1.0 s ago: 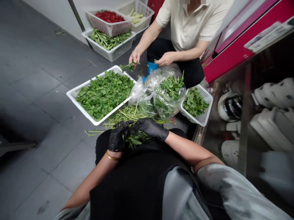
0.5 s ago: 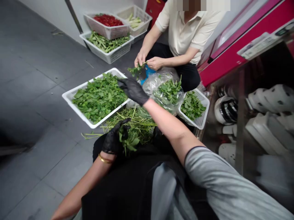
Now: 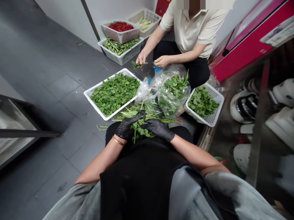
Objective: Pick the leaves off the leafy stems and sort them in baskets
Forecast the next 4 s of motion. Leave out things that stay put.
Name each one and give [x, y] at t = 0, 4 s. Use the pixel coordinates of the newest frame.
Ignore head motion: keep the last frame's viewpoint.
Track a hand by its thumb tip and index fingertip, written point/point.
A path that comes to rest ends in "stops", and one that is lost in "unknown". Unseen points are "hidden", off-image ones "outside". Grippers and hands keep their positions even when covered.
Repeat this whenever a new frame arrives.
left hand: [142, 117]/[143, 111] [137, 125]/[136, 125]
right hand: [141, 125]/[141, 128] [135, 115]/[141, 116]

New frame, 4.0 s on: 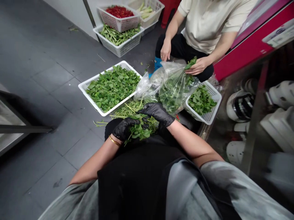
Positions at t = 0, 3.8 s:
bunch of leafy green stems: [140, 128] [137, 133]
right hand: [137, 112]/[142, 113] [141, 120]/[148, 122]

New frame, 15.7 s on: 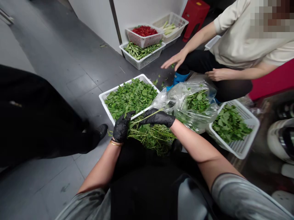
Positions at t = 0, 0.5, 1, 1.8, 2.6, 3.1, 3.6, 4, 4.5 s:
bunch of leafy green stems: [132, 121] [134, 121] [140, 122] [134, 118] [134, 121] [134, 122] [120, 118] [117, 117] [132, 120]
right hand: [142, 123]/[141, 122] [132, 117]/[135, 121] [142, 116]/[142, 116] [154, 114]/[154, 115] [159, 107]/[157, 108] [140, 125]/[144, 126] unknown

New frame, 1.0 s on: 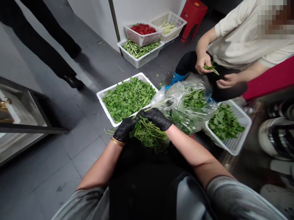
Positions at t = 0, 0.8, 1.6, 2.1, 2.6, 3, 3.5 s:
bunch of leafy green stems: [139, 120] [133, 117] [133, 119] [133, 120] [119, 116] [116, 115] [131, 118]
left hand: [138, 120]/[139, 119] [137, 121]/[134, 115] [135, 114]/[139, 117] [132, 113]/[133, 117] [111, 110]/[114, 111] [109, 111]/[112, 115] [129, 115]/[132, 119]
right hand: [141, 113]/[140, 114] [153, 112]/[153, 113] [158, 105]/[156, 107] [139, 123]/[143, 124] unknown

